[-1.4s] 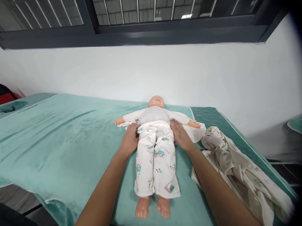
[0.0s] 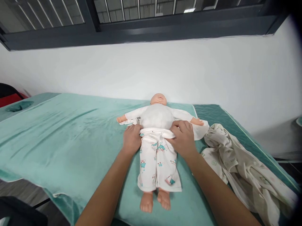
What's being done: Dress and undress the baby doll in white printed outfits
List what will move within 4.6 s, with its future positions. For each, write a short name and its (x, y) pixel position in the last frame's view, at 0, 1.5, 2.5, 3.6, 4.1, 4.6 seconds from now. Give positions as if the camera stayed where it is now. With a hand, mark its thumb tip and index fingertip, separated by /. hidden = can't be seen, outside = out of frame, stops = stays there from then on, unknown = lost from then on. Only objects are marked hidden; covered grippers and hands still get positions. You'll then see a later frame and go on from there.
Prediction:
white baby pants with teal print: (158, 158) (159, 159) (159, 158) (159, 158) (158, 152) (159, 156)
left hand: (139, 134)/(142, 131) (138, 136)/(142, 132) (138, 135)/(141, 132) (140, 134)/(142, 132) (141, 128)/(142, 126) (137, 145)/(141, 140)
right hand: (165, 132)/(169, 134) (169, 138)/(176, 140) (169, 140)/(178, 144) (170, 137)/(175, 127) (169, 131)/(175, 130) (170, 133)/(176, 132)

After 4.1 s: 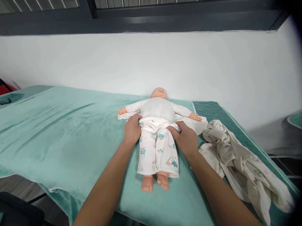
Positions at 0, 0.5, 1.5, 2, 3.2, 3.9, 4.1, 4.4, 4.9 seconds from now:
white baby pants with teal print: (158, 147) (159, 151) (158, 155) (158, 155) (157, 153) (157, 154) (158, 153) (157, 149) (155, 139)
left hand: (140, 124)/(141, 121) (136, 140)/(140, 136) (136, 138)/(140, 134) (137, 138)/(140, 134) (137, 138)/(140, 134) (137, 138)/(140, 133) (137, 138)/(140, 134) (136, 134)/(142, 130) (138, 135)/(143, 130)
right hand: (169, 126)/(174, 126) (170, 128)/(175, 127) (170, 140)/(178, 139) (169, 141)/(172, 138) (167, 146)/(177, 149) (167, 145)/(177, 149) (167, 145)/(178, 149) (167, 139)/(176, 143) (164, 131)/(171, 134)

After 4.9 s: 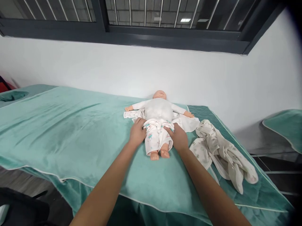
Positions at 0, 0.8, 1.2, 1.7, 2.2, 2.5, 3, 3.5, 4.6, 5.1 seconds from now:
white baby pants with teal print: (158, 134) (157, 138) (156, 142) (156, 140) (158, 149) (165, 162) (179, 144) (190, 166) (188, 148) (183, 160)
left hand: (143, 130)/(148, 126) (142, 139)/(146, 133) (149, 157)/(148, 145) (155, 151)/(150, 145) (147, 180)/(154, 163) (143, 213)/(153, 179) unknown
right hand: (165, 127)/(170, 130) (162, 164)/(166, 141) (162, 161)/(168, 142) (164, 151)/(169, 143) (182, 170)/(176, 161) (204, 166)/(210, 171) unknown

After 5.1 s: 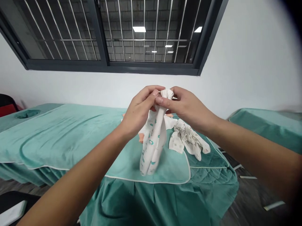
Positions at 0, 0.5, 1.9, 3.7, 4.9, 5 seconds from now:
white baby pants with teal print: (154, 134) (168, 130) (133, 134) (136, 144) (157, 118) (158, 117)
white baby shirt with teal print: (170, 122) (170, 122) (170, 122) (170, 122) (165, 126) (163, 125)
left hand: (160, 94)/(165, 92) (163, 148)/(162, 139) (135, 122)/(133, 118) unknown
right hand: (156, 100)/(162, 102) (172, 89)/(176, 91) (154, 112)/(155, 110) (127, 106)/(130, 111) (163, 123)/(163, 117) (164, 125)/(163, 119)

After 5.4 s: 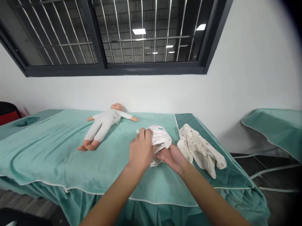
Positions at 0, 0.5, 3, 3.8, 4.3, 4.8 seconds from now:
white baby pants with teal print: (159, 139) (140, 149) (35, 204) stops
white baby shirt with teal print: (157, 153) (144, 163) (33, 215) hidden hidden hidden
cream baby wrap shirt: (206, 153) (206, 153) (206, 153) (200, 150) (163, 141) (162, 145)
cream baby pants with gray print: (186, 144) (186, 144) (186, 144) (185, 148) (155, 129) (157, 135)
left hand: (153, 142)/(151, 133) (132, 158)/(125, 146) (115, 173)/(117, 163) (157, 141)/(158, 144) (154, 140)/(151, 131) (149, 138)/(149, 134)
right hand: (161, 138)/(154, 136) (146, 140)/(138, 138) unknown

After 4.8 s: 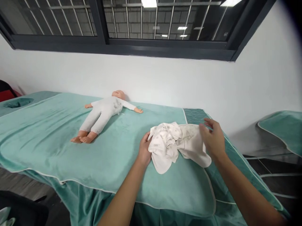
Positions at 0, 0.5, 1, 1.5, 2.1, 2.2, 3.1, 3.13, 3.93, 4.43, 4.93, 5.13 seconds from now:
cream baby wrap shirt: (172, 146) (165, 148) (174, 146) (175, 145) (171, 143) (171, 144) (171, 144) (171, 143) (178, 123) (175, 134) (162, 142) (157, 142)
cream baby pants with gray print: (168, 134) (184, 134) (241, 135) (217, 146) (222, 147) (221, 149) (227, 150) stops
left hand: (157, 136)/(155, 131) (148, 132)/(146, 129) (147, 132)/(145, 128) (146, 129)/(149, 130) (150, 125)/(150, 126) (149, 126)/(150, 127) (151, 123)/(150, 126) (153, 124)/(151, 126) (153, 101)/(158, 97) (136, 108)/(136, 107) (141, 116)/(138, 113) (147, 123)/(149, 119)
right hand: (199, 122)/(199, 119) (183, 129)/(183, 124) (244, 122)/(258, 115) (212, 140)/(217, 132) (220, 144)/(212, 139) (222, 149)/(213, 144) (211, 146)/(209, 137) (209, 144)/(208, 135) (196, 99)/(189, 98) (215, 119)/(203, 115) (181, 119)/(180, 118) (167, 127)/(163, 121)

